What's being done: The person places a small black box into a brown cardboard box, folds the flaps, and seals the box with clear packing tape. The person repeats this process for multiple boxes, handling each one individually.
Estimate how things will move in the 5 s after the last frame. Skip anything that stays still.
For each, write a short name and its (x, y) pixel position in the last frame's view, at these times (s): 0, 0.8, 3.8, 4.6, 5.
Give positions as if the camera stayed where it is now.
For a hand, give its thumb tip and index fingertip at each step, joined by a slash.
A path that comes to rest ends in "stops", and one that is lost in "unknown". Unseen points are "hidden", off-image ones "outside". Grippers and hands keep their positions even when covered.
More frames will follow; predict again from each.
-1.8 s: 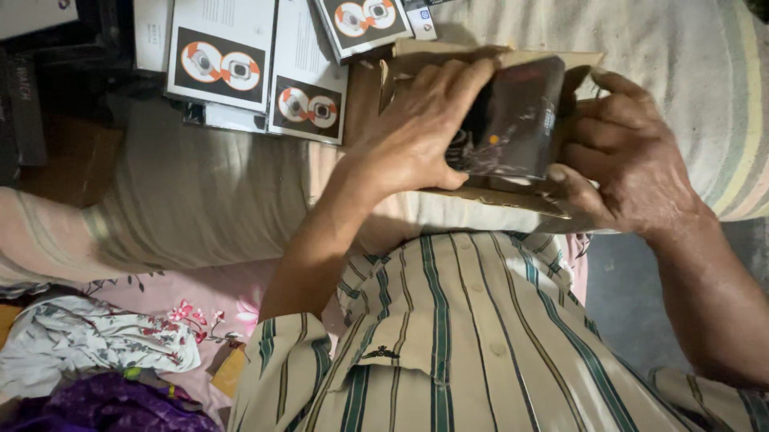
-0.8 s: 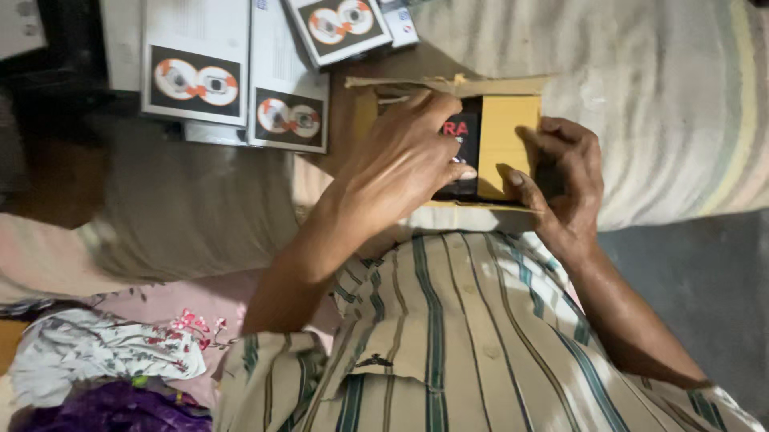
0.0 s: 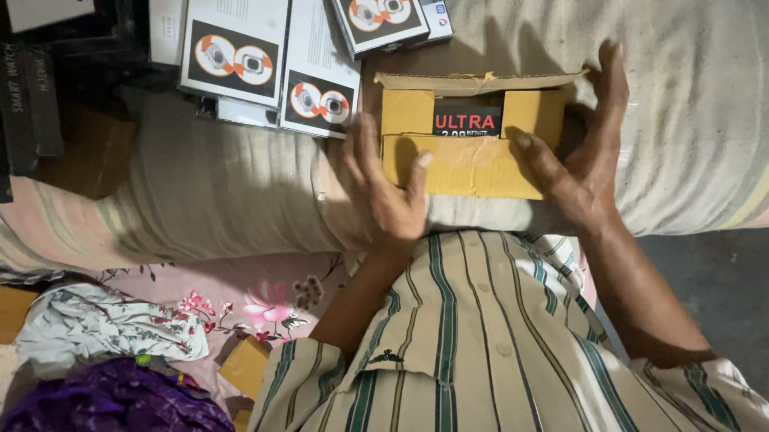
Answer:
black Ultra smartwatch box: (467, 124) (528, 102) hidden hidden hidden
yellow-brown cardboard box: (473, 139) (506, 106) (515, 102) (515, 102) (516, 93)
piece of packing tape: hidden hidden hidden outside (594, 42)
left hand: (431, 159)/(374, 120) (504, 89)/(477, 6) outside outside (539, 170)/(501, 111)
right hand: (523, 139)/(609, 63) (549, 163)/(567, 111) unknown

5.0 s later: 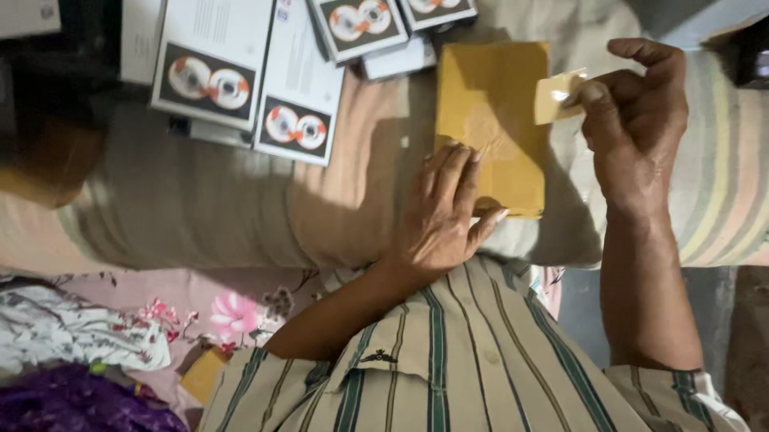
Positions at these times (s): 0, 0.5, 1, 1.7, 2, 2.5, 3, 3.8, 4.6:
yellow-brown cardboard box: (490, 130) (500, 125) (501, 126) (497, 126) (493, 130) (520, 134) (557, 169) (483, 156) (487, 161)
piece of packing tape: (560, 96) (498, 125) (502, 112) hidden hidden hidden (552, 166) hidden (481, 163)
left hand: (505, 210)/(473, 151) (509, 222)/(477, 163) (519, 210)/(482, 162) (506, 207)/(477, 130) (435, 195)/(424, 144) (508, 87)/(489, 56) (422, 196)/(424, 191) (436, 131)/(414, 97) (465, 107)/(453, 105)
right hand: (591, 88)/(623, 55) (539, 117)/(545, 90) (539, 103)/(552, 78) (482, 159)/(507, 106) (425, 167)/(481, 86) (494, 228)/(518, 145) (419, 178)/(453, 113) (487, 138)/(521, 100) (505, 119)/(519, 118)

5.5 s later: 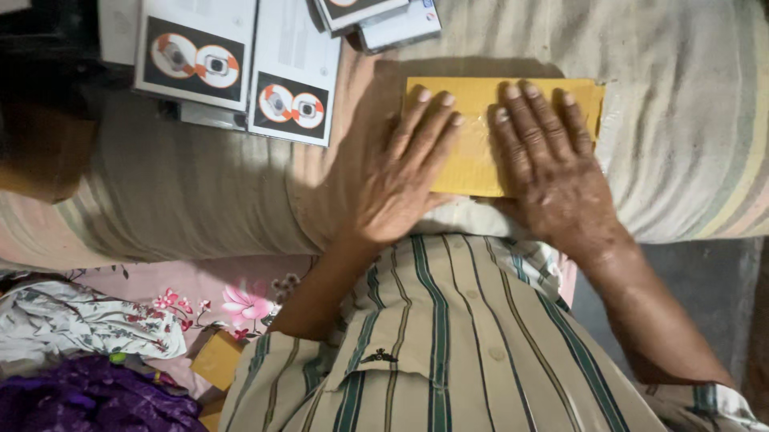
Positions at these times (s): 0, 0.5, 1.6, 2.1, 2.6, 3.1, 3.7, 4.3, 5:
yellow-brown cardboard box: (499, 137) (501, 129) (527, 48) (495, 98) (488, 118) (484, 118) (481, 130) (485, 138) (479, 138)
piece of packing tape: (483, 134) (488, 129) (507, 76) hidden hidden hidden hidden hidden hidden
left hand: (461, 209)/(457, 113) (454, 197)/(453, 117) (423, 87)/outside (419, 93)/(416, 50) (440, 96)/(438, 48) (462, 80)/(457, 67) (446, 88)/(433, 83) (454, 151)/(430, 83) (443, 193)/(442, 122)
right hand: (476, 198)/(501, 112) (498, 182)/(516, 109) (577, 98)/outside (555, 109)/(599, 55) (449, 111)/(459, 49) (475, 101)/(486, 66) (483, 87)/(500, 72) (487, 138)/(515, 79) (467, 196)/(499, 112)

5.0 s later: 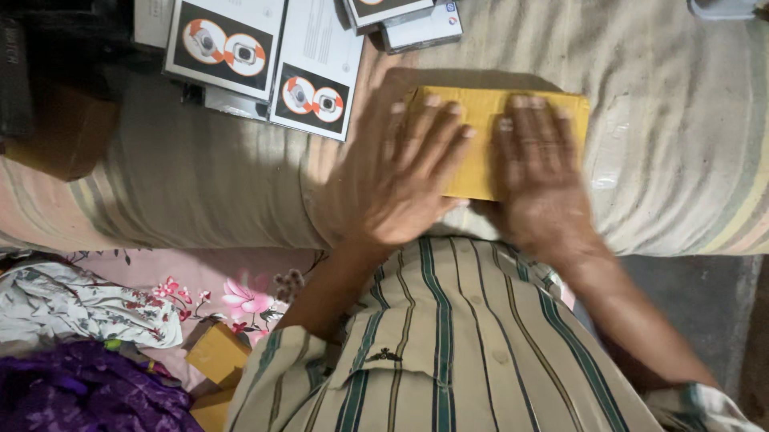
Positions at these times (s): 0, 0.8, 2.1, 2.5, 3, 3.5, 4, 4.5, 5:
yellow-brown cardboard box: (493, 144) (495, 142) (495, 147) (505, 154) (491, 154) (493, 151) stops
left hand: (453, 196)/(457, 126) (440, 195)/(443, 127) (457, 91)/(448, 83) (463, 141)/(446, 78) (451, 212)/(465, 132) (479, 184)/(471, 120) (469, 132)/(465, 80) (475, 128)/(466, 80) (480, 137)/(464, 84)
right hand: (477, 201)/(514, 120) (496, 200)/(532, 122) (518, 102)/(532, 90) (511, 139)/(543, 96) (497, 213)/(521, 132) (484, 184)/(521, 114) (519, 152)/(538, 96) (517, 147)/(537, 102) (507, 154)/(538, 104)

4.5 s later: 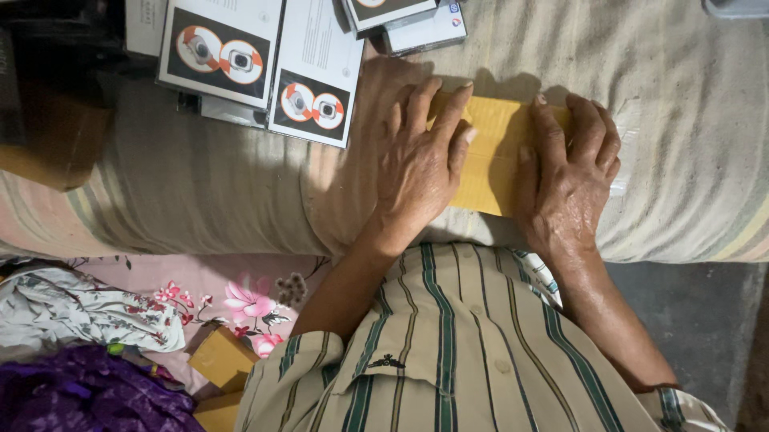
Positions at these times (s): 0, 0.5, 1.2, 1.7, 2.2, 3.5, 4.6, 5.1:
left hand: (477, 133)/(467, 84) (481, 142)/(465, 88) (475, 135)/(464, 86) (472, 134)/(462, 86) (459, 132)/(426, 75) outside unknown
right hand: (520, 152)/(541, 106) (509, 159)/(542, 108) (515, 156)/(542, 106) (512, 155)/(542, 106) (544, 161)/(617, 117) (493, 176)/(493, 151) (485, 182)/(488, 154) (482, 192)/(481, 164)

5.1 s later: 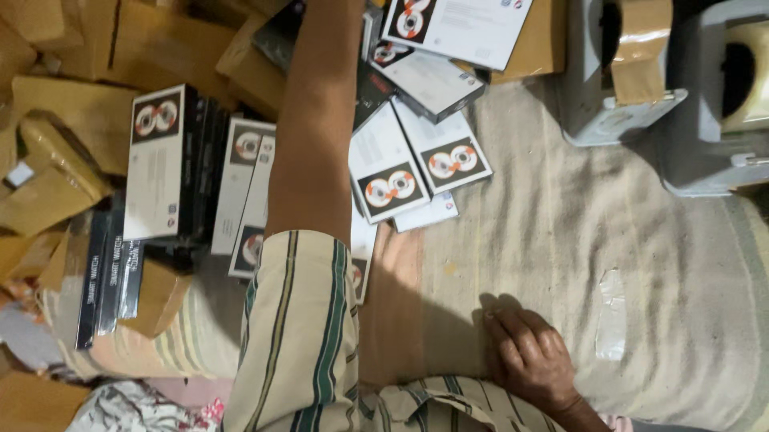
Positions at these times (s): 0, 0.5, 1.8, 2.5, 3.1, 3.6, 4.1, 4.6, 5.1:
yellow-brown cardboard box: hidden hidden (524, 278) (542, 291) (549, 277) (550, 280) (572, 309) (567, 284) (580, 287)
black Ultra smartwatch box with white back: (384, 162) (384, 162) (384, 162) (384, 162) (389, 162) (472, 209) (634, 298) (662, 356) (750, 353)
right hand: (495, 339)/(490, 315) (500, 338)/(498, 318) (549, 318)/(565, 271) (621, 318)/(631, 272) (402, 221)/(389, 159) unknown

